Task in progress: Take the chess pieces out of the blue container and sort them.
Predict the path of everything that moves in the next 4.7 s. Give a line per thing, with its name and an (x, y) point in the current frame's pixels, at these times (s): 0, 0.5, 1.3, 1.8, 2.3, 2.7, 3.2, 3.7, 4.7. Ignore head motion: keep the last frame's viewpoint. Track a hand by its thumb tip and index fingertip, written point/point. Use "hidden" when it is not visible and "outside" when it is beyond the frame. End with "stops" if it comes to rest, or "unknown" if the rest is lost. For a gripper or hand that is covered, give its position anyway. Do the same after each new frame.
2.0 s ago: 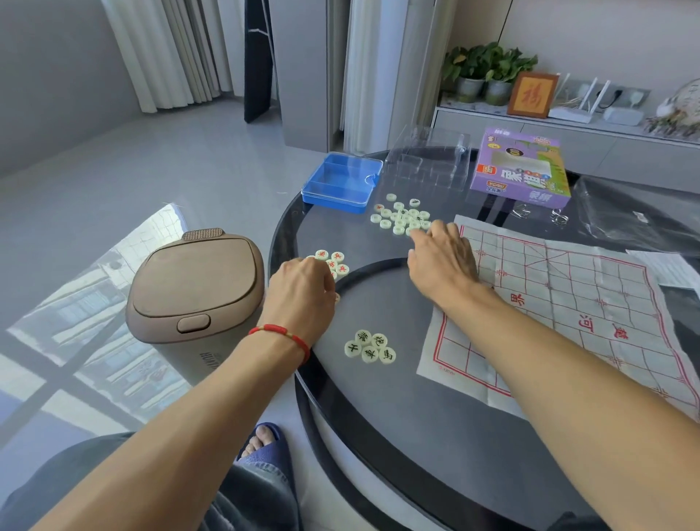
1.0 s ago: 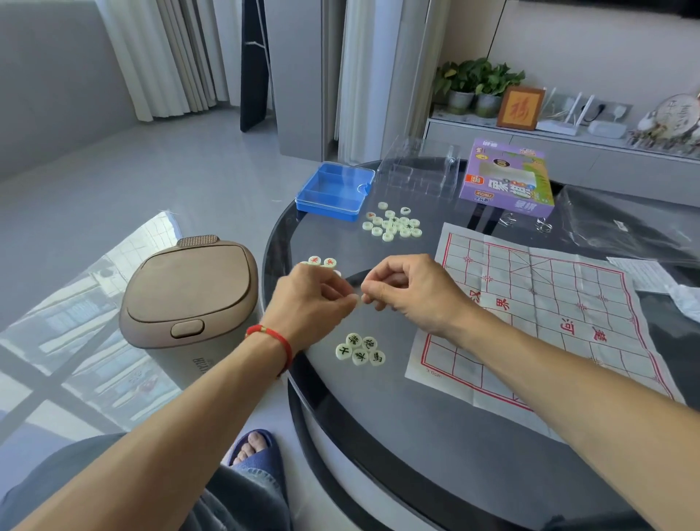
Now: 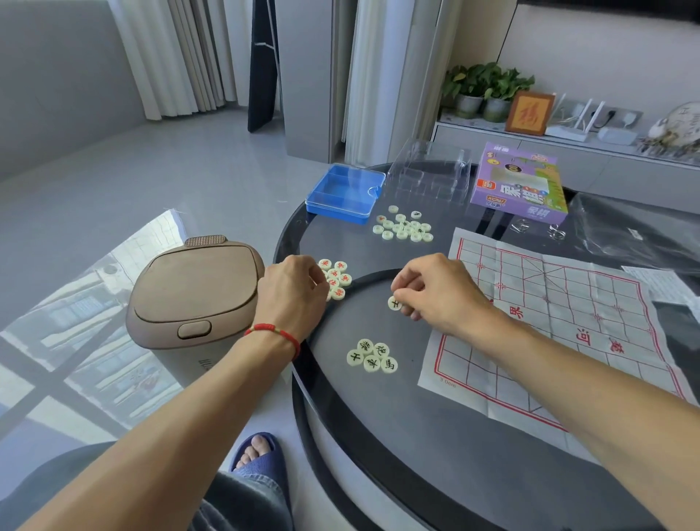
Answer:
round chess piece, black character: (394, 303) (379, 319) (354, 346) stops
round chess piece, red character: hidden hidden hidden (376, 308) (327, 311) (332, 305) stops
round chess piece, black character: hidden hidden hidden hidden hidden (400, 254) (393, 298) (332, 337) (344, 358)
left hand: (322, 281)/(324, 284) (356, 308)/(355, 308) (340, 327)/(350, 333) (386, 308)/(376, 309) (321, 303)/(322, 309) (322, 298)/(318, 301) (353, 285)/(347, 294) (328, 331)/(328, 335) (350, 312)/(351, 320)
right hand: (401, 291)/(396, 292) (393, 284)/(392, 287) (398, 281)/(406, 278) (383, 304)/(381, 299) (406, 258)/(407, 237) (399, 257)/(403, 259) (398, 287)/(396, 283) (425, 267)/(423, 262) (392, 303)/(392, 300)

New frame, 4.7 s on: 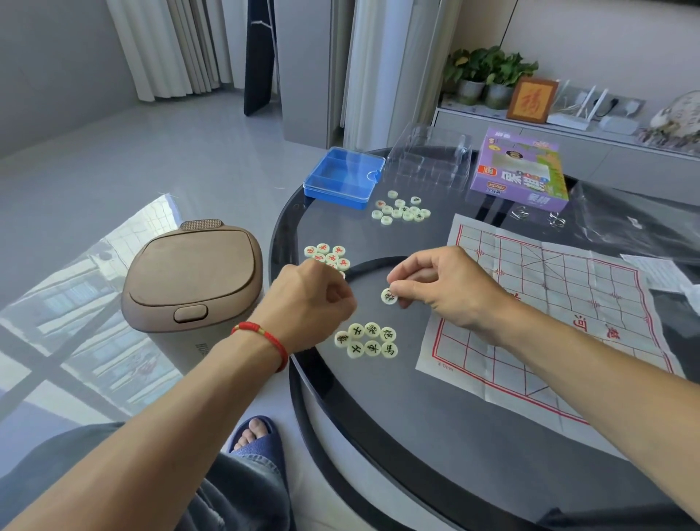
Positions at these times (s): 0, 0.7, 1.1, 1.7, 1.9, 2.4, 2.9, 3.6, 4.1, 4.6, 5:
round chess piece, black character: (389, 296) (359, 317) (343, 328) stops
round chess piece, black character: hidden hidden hidden hidden (359, 296) (364, 308) (368, 320) stops
round chess piece, red character: hidden hidden hidden hidden hidden hidden hidden hidden (382, 232) (375, 281) (320, 287)
left hand: (348, 296)/(349, 304) (322, 305)/(333, 313) (329, 304)/(338, 312) (366, 290)/(364, 293) (358, 291)/(355, 288) (361, 299)/(373, 303) (376, 279)/(375, 274) (307, 288)/(306, 284) (306, 263)/(310, 263) (364, 277)/(365, 277) (308, 278)/(318, 279)
right hand: (390, 287)/(391, 285) (417, 244)/(418, 237) (421, 230)/(427, 240) (361, 300)/(366, 286) (374, 273)/(376, 256) (389, 237)/(391, 235) (392, 274)/(393, 269) (398, 241)/(400, 231) (383, 237)/(386, 236) (380, 276)/(381, 269) (397, 260)/(390, 261)

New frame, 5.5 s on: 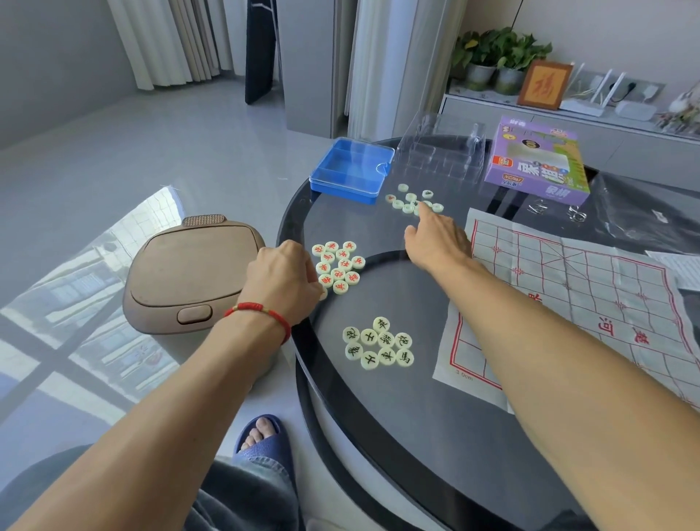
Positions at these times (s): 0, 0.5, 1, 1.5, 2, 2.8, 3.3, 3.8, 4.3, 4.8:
round chess piece, black character: hidden hidden (380, 293) hidden hidden (369, 333) stops
round chess piece, black character: hidden hidden hidden hidden (414, 234) (366, 304) (360, 315) (354, 325) stops
round chess piece, red character: hidden hidden hidden hidden hidden (438, 209) (438, 209) (438, 209) (438, 209) (426, 235)
left hand: (316, 281)/(314, 282) (318, 263)/(317, 267) (377, 290)/(373, 289) (349, 300)/(363, 308) (354, 301)/(359, 314) (365, 296)/(364, 298) (343, 307)/(353, 312) (347, 274)/(362, 279) (361, 296)/(367, 289) (353, 297)/(372, 302)
right hand: (416, 224)/(422, 212) (412, 266)/(417, 265) (383, 283)/(381, 279) (419, 233)/(420, 215) (412, 236)/(418, 239) (380, 277)/(383, 281) (413, 221)/(419, 196) (410, 255)/(414, 255) (377, 296)/(380, 283) (430, 220)/(443, 201)

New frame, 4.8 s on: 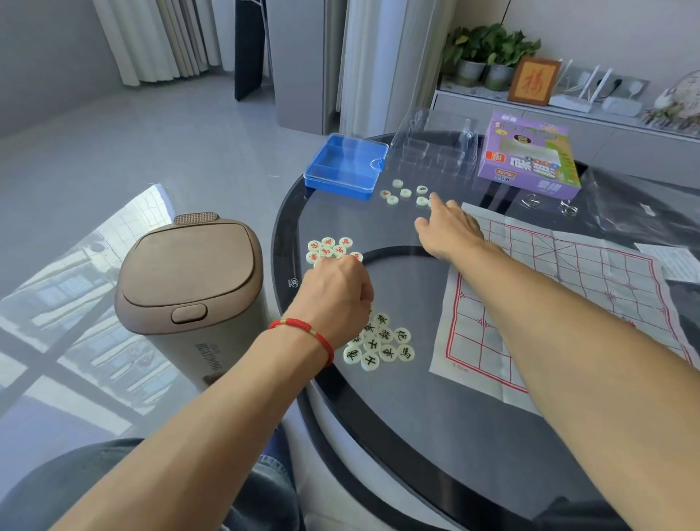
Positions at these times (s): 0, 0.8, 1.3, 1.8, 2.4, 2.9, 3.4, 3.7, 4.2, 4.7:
round chess piece, red character: (423, 230) (400, 283) (362, 287) (328, 289) hidden hidden hidden hidden hidden hidden
round chess piece, red character: (393, 199) (393, 199) (393, 199) (393, 199) (401, 236) (409, 272) (359, 282) (321, 296) (325, 290) hidden
round chess piece, black character: (421, 201) (421, 201) (421, 201) (421, 201) (421, 201) (421, 201) (421, 201) (421, 201) (413, 212) (401, 269)
left hand: (351, 293)/(370, 298) (394, 274)/(389, 271) (311, 283)/(313, 282) (321, 278)/(320, 278) (318, 267)/(324, 271) (354, 255)/(361, 259) (350, 276)/(354, 272) (305, 278)/(319, 283) (306, 273)/(318, 276) (325, 263)/(340, 259)
right hand: (425, 216)/(438, 196) (400, 275)/(403, 269) (418, 262)/(414, 255) (392, 218)/(399, 194) (391, 213)/(392, 195) (413, 259)/(410, 260) (377, 263)/(379, 270) (423, 233)/(424, 224) (413, 219)/(417, 214) (407, 261)/(403, 256)

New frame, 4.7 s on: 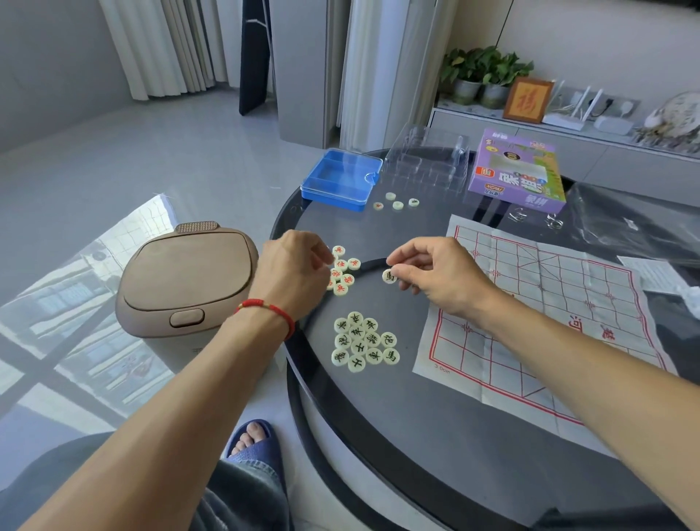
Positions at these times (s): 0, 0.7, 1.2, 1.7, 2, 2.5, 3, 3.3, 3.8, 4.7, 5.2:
round chess piece, black character: (389, 276) (321, 327) (326, 326) (331, 330) stops
round chess piece, red character: (377, 206) (377, 206) (376, 205) (380, 265) (332, 261) (290, 276) hidden hidden hidden hidden hidden
round chess piece, black character: (398, 205) (398, 205) (398, 205) (398, 205) (398, 205) (398, 205) (396, 205) (391, 250) hidden hidden (327, 347)
round chess piece, black character: (413, 201) (413, 201) (413, 201) (413, 201) (413, 201) (413, 201) (413, 201) (413, 201) (413, 201) (408, 202) (386, 257)
left hand: (317, 270)/(331, 266) (320, 317)/(321, 318) (319, 311)/(320, 324) (322, 274)/(331, 280) (332, 269)/(338, 270) (288, 273)/(291, 271) (291, 262)/(298, 266) (299, 259)/(315, 254) (359, 277)/(348, 281) (329, 335)/(322, 330) (330, 288)/(332, 296)
right hand: (395, 269)/(391, 264) (404, 249)/(399, 240) (385, 221)/(379, 200) (379, 264)/(380, 258) (334, 271)/(335, 254) (390, 231)/(392, 225) (397, 214)/(397, 200) (391, 251)/(396, 253) (350, 276)/(353, 271) (411, 209)/(411, 204) (387, 258)/(387, 249)

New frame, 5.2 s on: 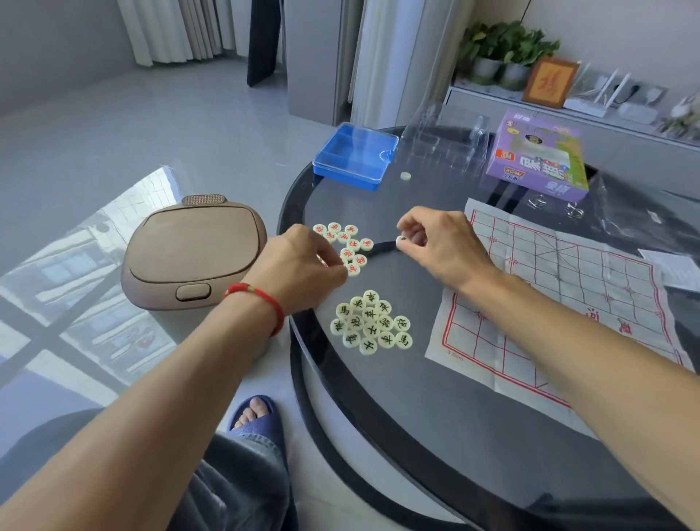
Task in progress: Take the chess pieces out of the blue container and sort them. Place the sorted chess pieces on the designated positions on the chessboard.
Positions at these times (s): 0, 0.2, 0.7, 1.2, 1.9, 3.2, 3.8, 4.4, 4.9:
round chess piece, black character: (400, 239) (365, 254) hidden hidden (335, 311) hidden hidden hidden hidden
round chess piece, black character: (405, 175) (405, 175) (405, 175) (404, 180) (396, 261) hidden hidden hidden hidden
round chess piece, black character: hidden hidden hidden hidden hidden hidden (394, 291) (570, 267) (588, 274)
left hand: (343, 268)/(344, 276) (358, 264)/(362, 263) (326, 280)/(332, 286) (324, 280)/(330, 285) (320, 285)/(322, 302) (328, 279)/(342, 280) (339, 264)/(355, 262) (442, 289)/(453, 283) (370, 280)/(385, 270)
right hand: (401, 240)/(401, 231) (369, 263)/(364, 240) (423, 215)/(420, 202) (408, 187)/(407, 177) (408, 253)/(401, 254) (384, 296)/(390, 289) (395, 285)/(390, 274) (567, 267)/(570, 268) (417, 341)/(417, 317)

